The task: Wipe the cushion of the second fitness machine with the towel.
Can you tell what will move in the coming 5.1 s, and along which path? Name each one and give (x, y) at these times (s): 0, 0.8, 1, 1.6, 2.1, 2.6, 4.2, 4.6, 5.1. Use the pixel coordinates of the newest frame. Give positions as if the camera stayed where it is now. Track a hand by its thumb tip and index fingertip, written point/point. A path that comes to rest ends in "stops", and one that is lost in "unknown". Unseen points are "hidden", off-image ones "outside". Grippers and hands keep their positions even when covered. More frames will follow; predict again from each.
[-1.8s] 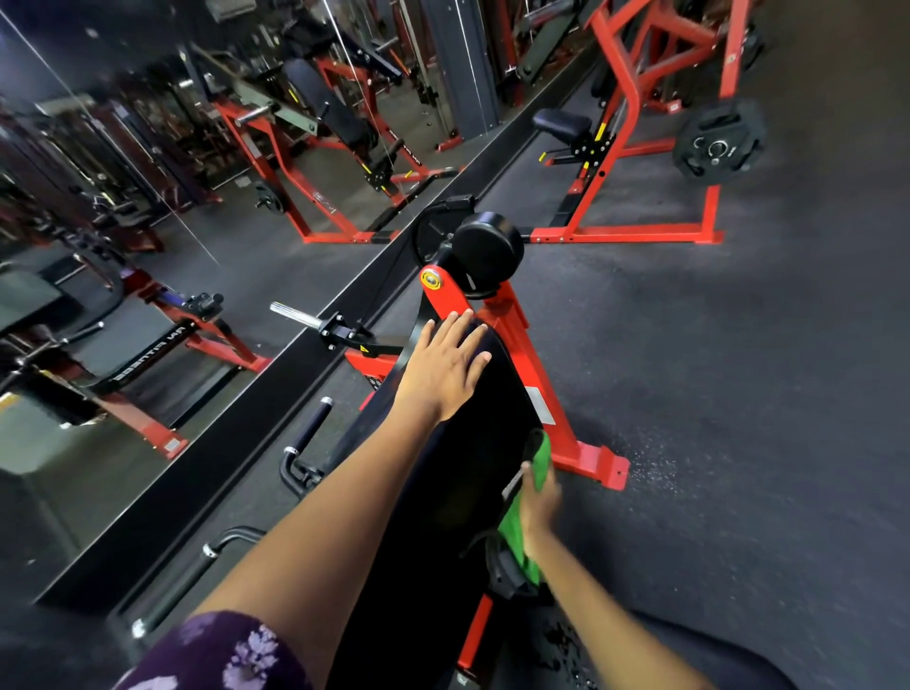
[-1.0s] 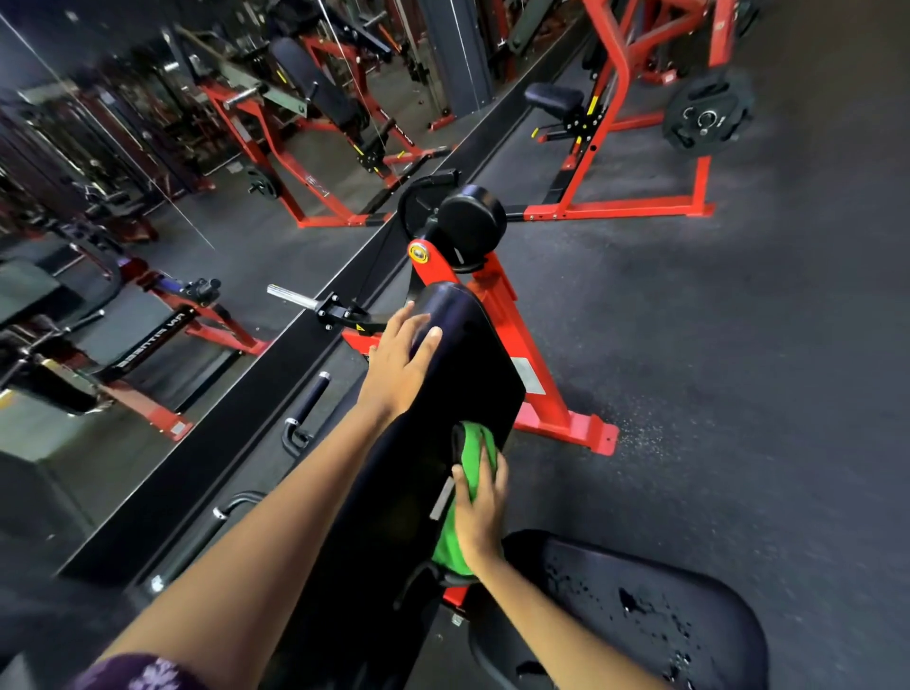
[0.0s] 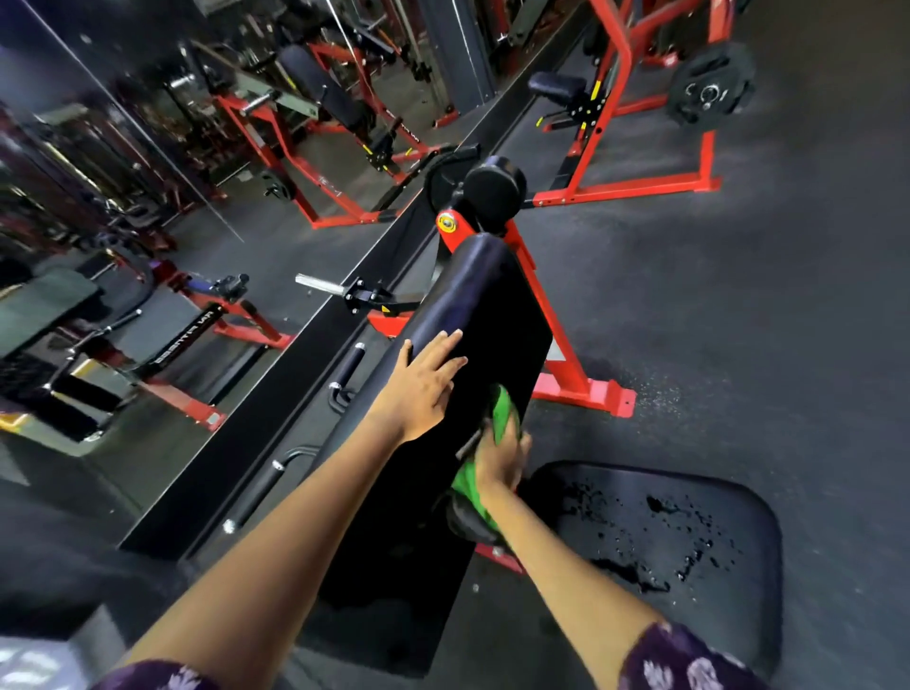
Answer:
green towel: (486, 464) (423, 626) (469, 582) (531, 562) (602, 593) (709, 583) (718, 498) (727, 517) (699, 525)
left hand: (448, 385)/(463, 358) (400, 453)/(410, 426) (420, 500)/(416, 488) (510, 531)/(515, 521) (552, 542)/(566, 554) (663, 588)/(666, 604) (780, 516)/(778, 510) (775, 657)/outside (771, 682)/(747, 683)
right hand: (488, 424)/(511, 408) (403, 585)/(425, 539) (449, 537)/(476, 501) (520, 545)/(517, 463) (605, 551)/(592, 559) (685, 528)/(671, 517) (794, 538)/(728, 568) (784, 560)/(752, 588) (742, 558)/(722, 595)

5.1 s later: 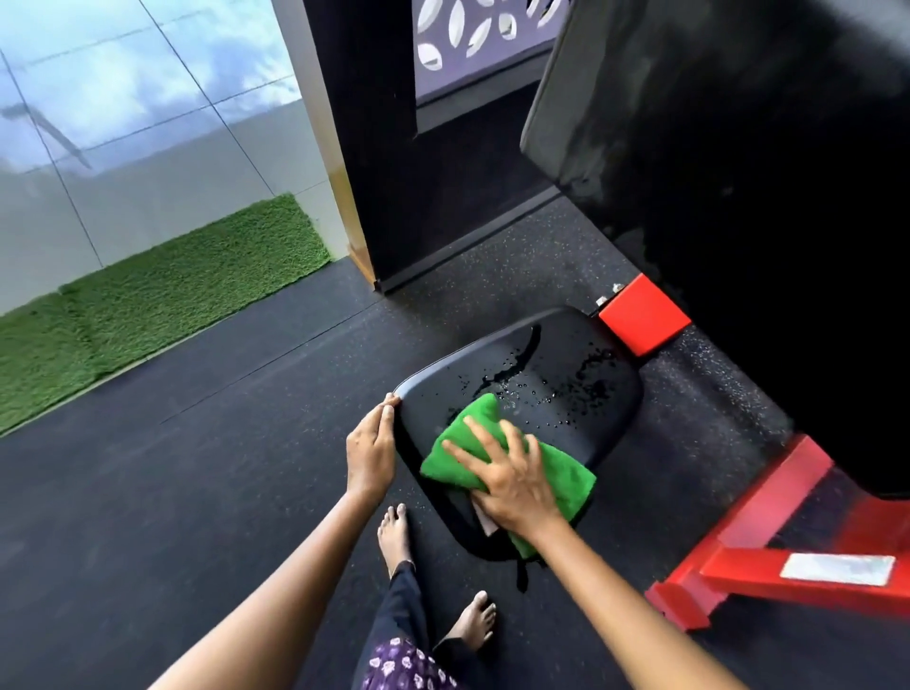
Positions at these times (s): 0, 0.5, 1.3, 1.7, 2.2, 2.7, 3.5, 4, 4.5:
green towel: (506, 471) (505, 431) (494, 416) (524, 397) (572, 389) (558, 371) (573, 372) (581, 374) (581, 358)
left hand: (387, 410)/(396, 399) (364, 394)/(376, 394) (395, 380)/(384, 377) (446, 377)/(414, 365) (460, 380)/(435, 362) (455, 380)/(435, 365) stops
right hand: (461, 481)/(448, 436) (469, 448)/(450, 399) (455, 437)/(430, 392) (487, 395)/(473, 362) (531, 365)/(539, 331) (518, 344)/(524, 311) (531, 360)/(525, 322) (539, 338)/(548, 314) (543, 321)/(557, 297)

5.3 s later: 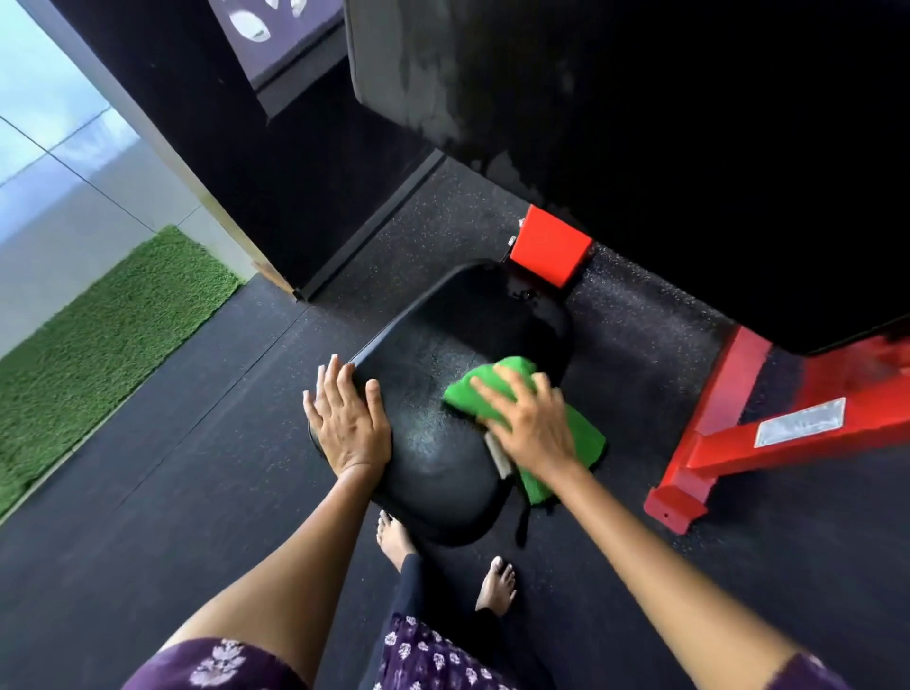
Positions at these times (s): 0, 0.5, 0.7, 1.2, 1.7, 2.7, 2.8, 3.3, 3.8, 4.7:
green towel: (525, 424) (548, 405) (537, 413) (557, 369) (557, 339) (544, 401) (548, 399) (536, 424) (491, 518) (471, 530)
left hand: (367, 379)/(349, 367) (410, 364)/(391, 354) (459, 366)/(443, 334) (464, 363)/(438, 328) (460, 364)/(437, 340) (463, 359)/(437, 327) (465, 359)/(439, 325) (457, 360)/(444, 329) (405, 441)/(369, 390) (373, 448)/(355, 393)
right hand: (481, 416)/(473, 381) (503, 389)/(512, 354) (494, 403)/(497, 361) (517, 363)/(520, 320) (519, 322)/(523, 284) (520, 377)/(538, 355) (524, 372)/(540, 346) (506, 395)/(526, 362) (457, 485)/(476, 447) (436, 528)/(417, 490)

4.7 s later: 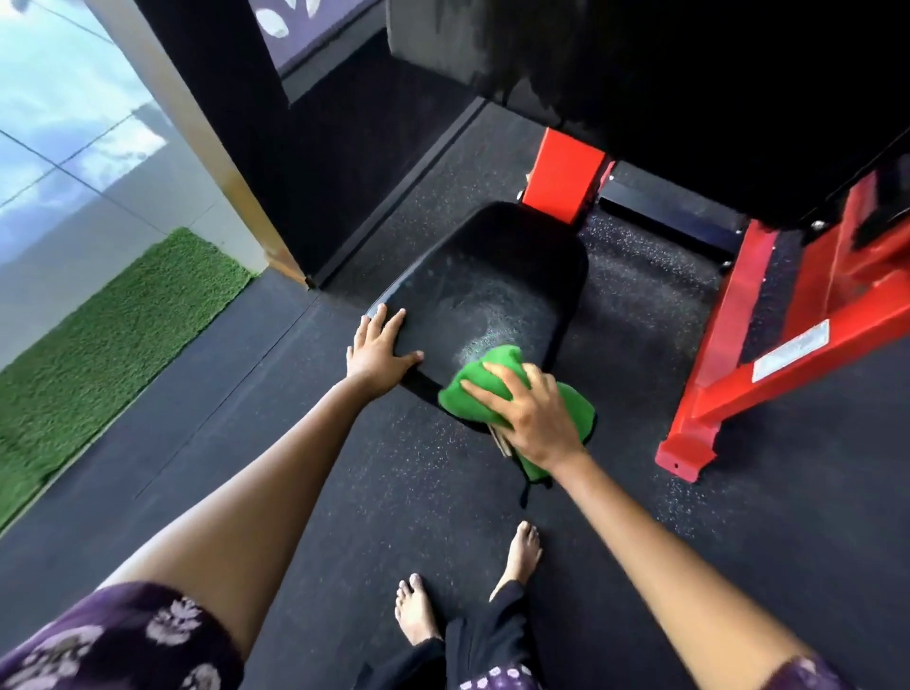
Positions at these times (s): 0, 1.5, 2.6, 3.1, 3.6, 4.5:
green towel: (518, 408) (450, 387) (444, 265) (446, 262) (455, 260) (474, 245)
left hand: (420, 351)/(399, 307) (301, 311)/(358, 321) (380, 293)/(371, 331) (392, 272)/(362, 288) (410, 289)/(391, 290) (433, 261)/(392, 249)
right hand: (484, 414)/(466, 377) (415, 412)/(386, 383) (392, 270)/(405, 252) (394, 276)/(406, 263) (406, 267)/(412, 252) (426, 239)/(431, 229)

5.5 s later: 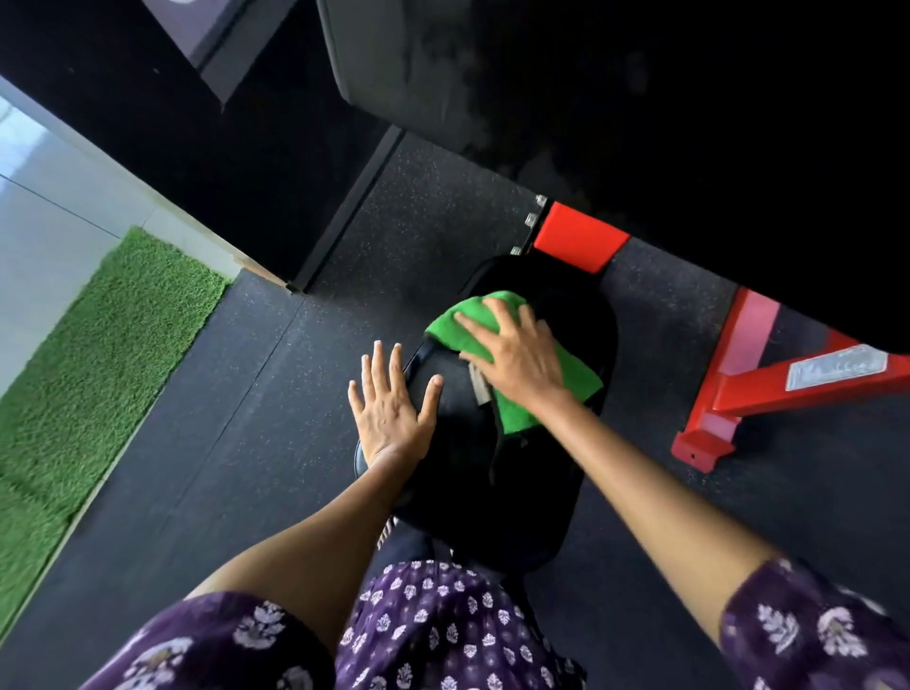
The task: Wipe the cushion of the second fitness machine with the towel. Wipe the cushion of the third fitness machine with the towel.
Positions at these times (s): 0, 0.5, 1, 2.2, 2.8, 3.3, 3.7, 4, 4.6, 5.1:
green towel: (513, 360) (537, 414) (477, 504) (569, 469) (585, 433) (588, 402) (536, 454) (498, 492) outside outside
left hand: (435, 380)/(391, 344) (378, 382)/(398, 373) (363, 428)/(379, 411) (527, 451)/(516, 386) (538, 451)/(522, 386) (542, 448)/(518, 395) (475, 409)/(458, 393) (513, 485)/(496, 467) outside unknown
right hand: (466, 358)/(464, 318) (485, 406)/(484, 361) (426, 509)/(417, 459) (536, 436)/(571, 398) (564, 403)/(595, 370) (562, 373)/(586, 337) (489, 430)/(500, 387) (514, 455)/(501, 423) outside unknown

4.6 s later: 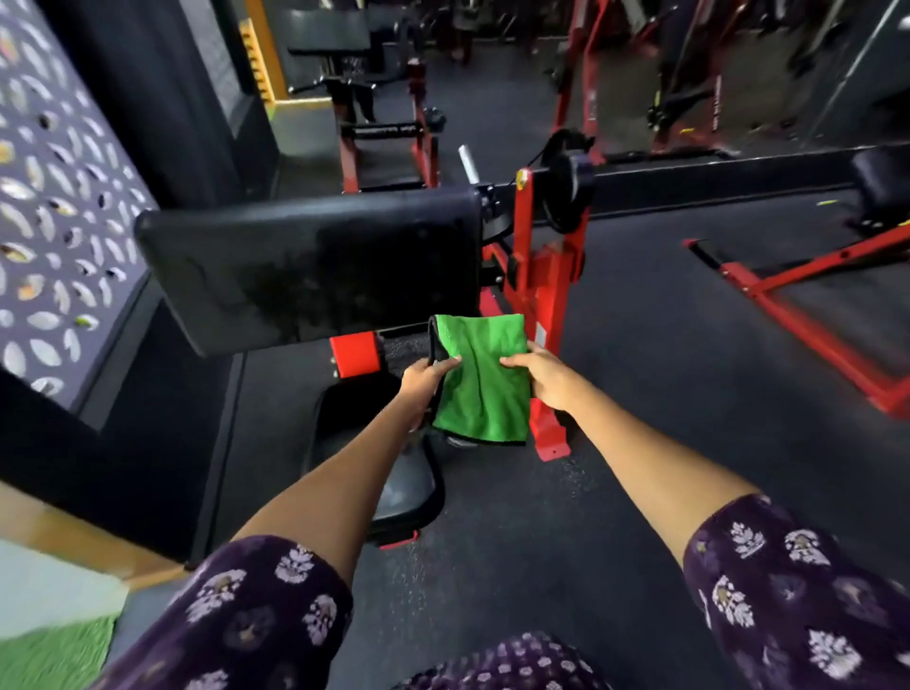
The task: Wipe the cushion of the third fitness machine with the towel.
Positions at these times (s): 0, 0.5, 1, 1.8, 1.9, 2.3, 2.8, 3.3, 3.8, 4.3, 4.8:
green towel: (481, 378) (737, 344) (830, 292) (787, 162) (776, 147) (715, 121) (719, 84) (739, 71) (779, 55) (827, 64) outside
left hand: (460, 363)/(451, 364) (716, 298)/(699, 311) (782, 270)/(774, 262) (775, 133)/(758, 146) (764, 116)/(755, 129) (705, 109)/(695, 113) (709, 65)/(705, 71) (731, 60)/(728, 53) (772, 50)/(775, 38) (820, 60)/(832, 44) outside
right hand: (501, 369)/(496, 350) (771, 302)/(764, 313) (879, 257)/(883, 256) (819, 135)/(813, 140) (803, 120)/(797, 124) (738, 100)/(739, 102) (739, 69)/(738, 76) (761, 56)/(760, 64) (799, 43)/(799, 51) (846, 58)/(850, 63) outside

